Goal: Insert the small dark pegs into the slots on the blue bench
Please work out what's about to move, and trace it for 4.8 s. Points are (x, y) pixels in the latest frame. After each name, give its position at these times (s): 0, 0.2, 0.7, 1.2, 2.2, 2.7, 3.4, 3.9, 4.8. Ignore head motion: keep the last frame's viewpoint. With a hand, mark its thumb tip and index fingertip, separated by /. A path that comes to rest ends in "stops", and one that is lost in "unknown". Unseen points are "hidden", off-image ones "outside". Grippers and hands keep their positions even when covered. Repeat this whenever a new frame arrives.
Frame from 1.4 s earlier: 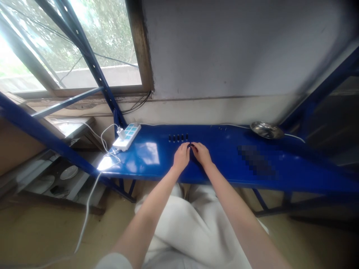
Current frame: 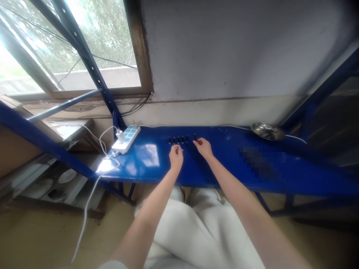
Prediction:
small dark peg: (195, 137) (195, 138) (191, 139) (191, 139) (191, 139) (191, 139) (191, 139) (187, 145) (189, 150)
left hand: (180, 148)/(181, 147) (179, 149)/(181, 147) (178, 149)/(180, 147) (180, 148)/(182, 150) (182, 150)/(185, 153) (183, 151)/(185, 154) (182, 150)/(185, 154) (186, 149)/(183, 144) (186, 150)/(186, 149)
right hand: (194, 141)/(196, 143) (193, 141)/(194, 141) (190, 142)/(191, 141) (200, 145)/(200, 142) (201, 149)/(200, 150) (196, 150)/(195, 149) (190, 141)/(191, 141) (191, 147)/(188, 145) (194, 145)/(193, 154)

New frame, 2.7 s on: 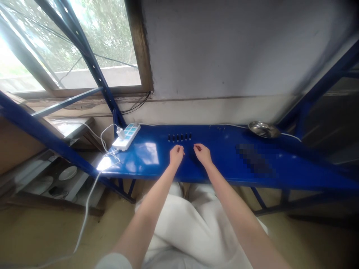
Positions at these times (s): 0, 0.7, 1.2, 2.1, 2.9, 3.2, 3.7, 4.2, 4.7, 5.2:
small dark peg: (190, 136) (190, 136) (186, 142) (187, 147) (186, 147) (187, 147) (188, 146) (188, 147) (189, 146) (193, 143)
left hand: (182, 147)/(184, 151) (181, 147)/(184, 150) (185, 146)/(182, 141) (185, 147)/(185, 146) (182, 145)/(184, 152) (180, 143)/(184, 152) (185, 146)/(186, 149) (183, 145)/(184, 152) (184, 146)/(185, 149) (179, 144)/(181, 147)
right hand: (195, 147)/(193, 146) (189, 138)/(190, 139) (190, 144)/(187, 142) (193, 142)/(192, 150) (191, 143)/(192, 151) (192, 143)/(193, 151) (195, 141)/(194, 151) (193, 142)/(193, 151) (195, 141)/(194, 150) (199, 140)/(198, 150)

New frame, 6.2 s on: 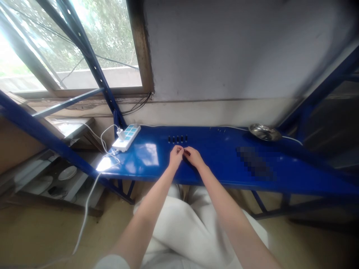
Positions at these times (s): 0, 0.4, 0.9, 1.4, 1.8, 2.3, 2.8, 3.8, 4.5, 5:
small dark peg: (184, 151) (187, 148) (195, 140) (200, 135) stops
small dark peg: (186, 138) (186, 138) (186, 138) (186, 138) (186, 138) (186, 138) (186, 138) (189, 139) (188, 146) (188, 148)
right hand: (184, 152)/(182, 154) (186, 149)/(186, 151) (195, 139)/(197, 142) (200, 136)/(201, 136) (202, 137)/(201, 137) (202, 138)/(202, 137) (192, 142)/(192, 139) (189, 141)/(188, 141) (191, 149)/(187, 145) (192, 148)/(190, 143)

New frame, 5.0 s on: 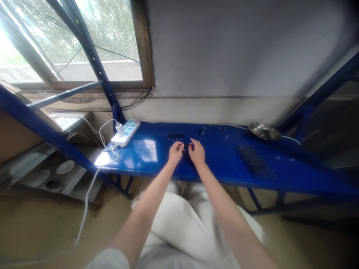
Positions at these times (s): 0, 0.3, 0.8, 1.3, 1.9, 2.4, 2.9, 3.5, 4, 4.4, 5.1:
small dark peg: (187, 144) (188, 144) (188, 144) (190, 140) (183, 144) (184, 145) (183, 145) (200, 133) stops
right hand: (191, 145)/(189, 139) (196, 142)/(192, 143) (193, 142)/(191, 149) (196, 141)/(193, 145) (185, 147)/(184, 148) (184, 148)/(182, 149) (184, 146)/(183, 149) (200, 135)/(200, 137) (199, 135)/(200, 136) (199, 136)/(200, 136) (202, 137)/(203, 137)

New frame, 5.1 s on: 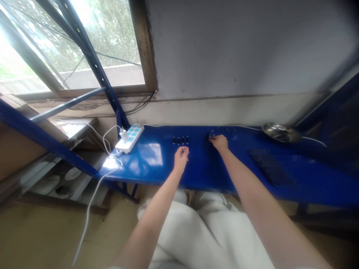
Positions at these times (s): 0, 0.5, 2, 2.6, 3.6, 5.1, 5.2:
small dark peg: (187, 140) (187, 140) (187, 140) (188, 140) (193, 150) (197, 153) (198, 151)

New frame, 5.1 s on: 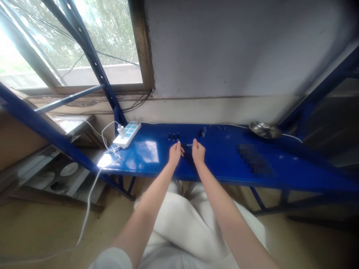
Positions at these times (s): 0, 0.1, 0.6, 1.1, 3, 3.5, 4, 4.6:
small dark peg: (190, 145) (191, 143) (182, 144) (181, 146) (202, 135) (202, 135) (205, 137) (205, 136)
left hand: (180, 142)/(182, 150) (177, 142)/(180, 148) (180, 143)/(181, 146) (179, 144)/(179, 143) stops
right hand: (195, 140)/(193, 149) (198, 139)/(195, 148) (185, 145)/(185, 146) (182, 147)/(181, 148) (201, 138)/(201, 139) (200, 138)/(201, 138) (204, 139)/(204, 139) (203, 138)/(204, 139)

